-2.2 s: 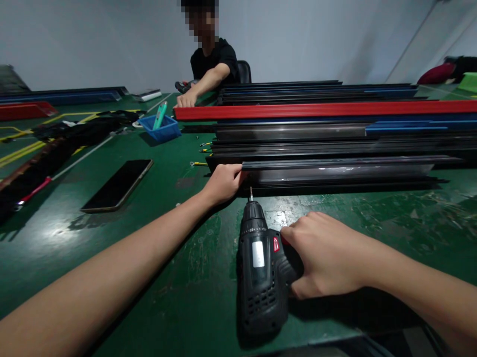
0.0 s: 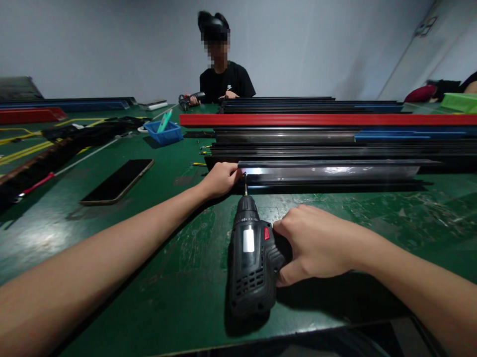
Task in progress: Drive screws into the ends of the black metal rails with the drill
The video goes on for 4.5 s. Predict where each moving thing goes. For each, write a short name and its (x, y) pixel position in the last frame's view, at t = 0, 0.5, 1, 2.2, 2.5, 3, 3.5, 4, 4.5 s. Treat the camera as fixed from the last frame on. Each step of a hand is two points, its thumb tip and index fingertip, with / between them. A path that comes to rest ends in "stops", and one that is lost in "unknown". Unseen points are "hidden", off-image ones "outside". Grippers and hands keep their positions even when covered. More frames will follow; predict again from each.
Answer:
right hand: (276, 285)/(290, 252) (278, 275)/(287, 249) (278, 270)/(285, 249) stops

